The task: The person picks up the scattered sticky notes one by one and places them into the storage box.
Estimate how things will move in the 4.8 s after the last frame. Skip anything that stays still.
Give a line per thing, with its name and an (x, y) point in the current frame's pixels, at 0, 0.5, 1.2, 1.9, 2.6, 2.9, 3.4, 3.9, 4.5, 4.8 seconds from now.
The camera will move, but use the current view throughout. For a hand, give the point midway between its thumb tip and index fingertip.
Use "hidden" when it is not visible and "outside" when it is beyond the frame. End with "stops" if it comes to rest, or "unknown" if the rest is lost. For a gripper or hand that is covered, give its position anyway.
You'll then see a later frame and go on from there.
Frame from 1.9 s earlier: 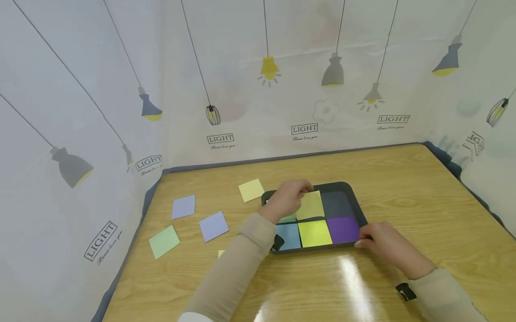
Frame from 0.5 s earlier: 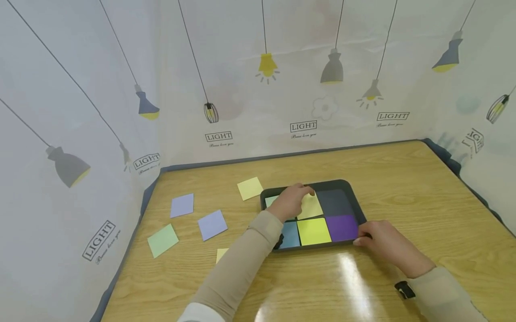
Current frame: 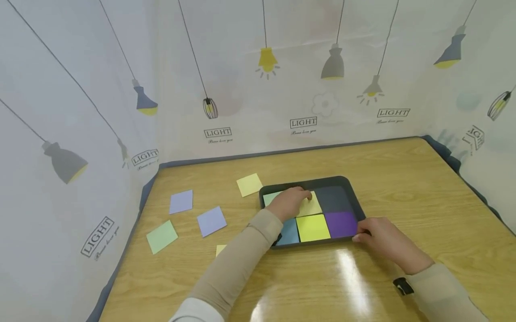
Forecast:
pale yellow sticky note pad: (221, 250) (221, 250) (221, 250) (221, 250) (221, 250) (221, 250) (221, 261) (222, 261) (227, 257) (228, 253)
left hand: (302, 200) (303, 201) (305, 193) (291, 202) (258, 216) (246, 230) (240, 242) (239, 243) (246, 235) (247, 232)

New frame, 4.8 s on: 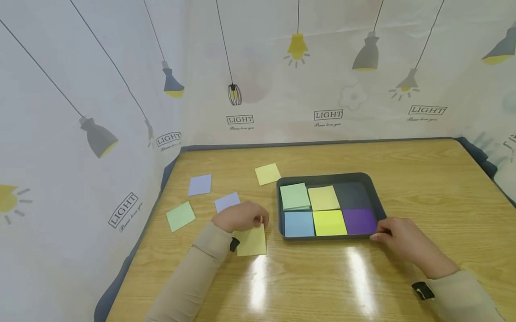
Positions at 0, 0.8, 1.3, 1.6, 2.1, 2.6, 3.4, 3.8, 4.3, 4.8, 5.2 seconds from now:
pale yellow sticky note pad: (252, 240) (268, 235) (295, 222) (305, 213) (320, 202) (324, 197) stops
left hand: (264, 222) (278, 216) (288, 203) (296, 197) (307, 188) (312, 186) (311, 186) (311, 187) stops

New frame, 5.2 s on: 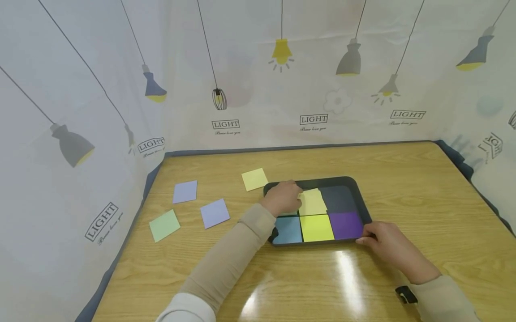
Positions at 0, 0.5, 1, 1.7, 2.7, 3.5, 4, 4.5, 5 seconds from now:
left hand: (299, 195) (296, 186) (279, 177) (258, 177) (259, 177) (254, 178) (248, 179) (250, 173) (257, 165)

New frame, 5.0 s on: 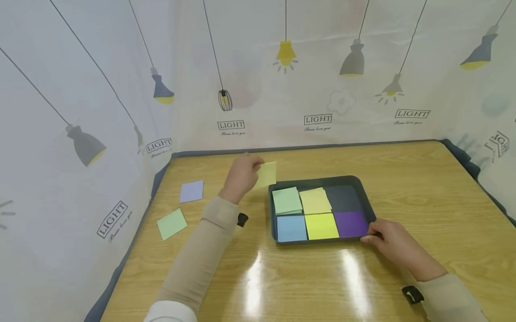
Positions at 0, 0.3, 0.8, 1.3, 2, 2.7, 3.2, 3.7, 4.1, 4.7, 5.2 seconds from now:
pale yellow sticky note pad: (264, 174) (283, 182) (306, 191) (316, 195) (317, 198) stops
left hand: (262, 164) (279, 169) (301, 178) (310, 182) (311, 189) (312, 191) (311, 191) (307, 187) (302, 187) (274, 192) (254, 196)

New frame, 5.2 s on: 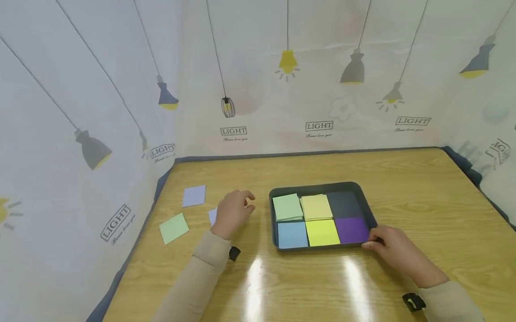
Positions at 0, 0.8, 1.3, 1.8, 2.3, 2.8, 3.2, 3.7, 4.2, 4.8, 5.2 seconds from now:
lavender sticky note pad: (214, 216) (214, 216) (224, 217) (224, 216) (224, 215) (224, 215) (226, 215) (227, 214) (231, 213) (237, 211) (244, 205)
left hand: (255, 201) (230, 206) (226, 210) (225, 210) (224, 210) (224, 210) (226, 210) (226, 205) (226, 201) (232, 198) (240, 193)

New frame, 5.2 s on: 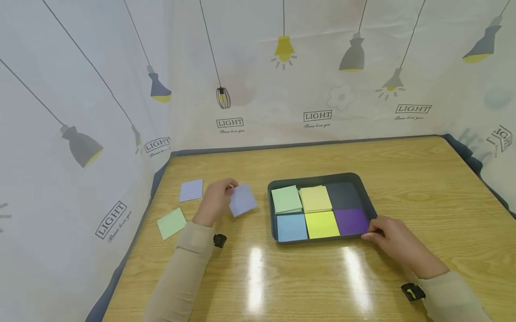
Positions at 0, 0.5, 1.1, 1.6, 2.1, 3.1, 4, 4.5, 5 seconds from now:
lavender sticky note pad: (242, 200) (256, 194) (274, 193) (284, 193) (296, 192) (327, 190) (343, 194) stops
left hand: (237, 187) (250, 181) (268, 180) (278, 181) (291, 179) (321, 178) (336, 181) stops

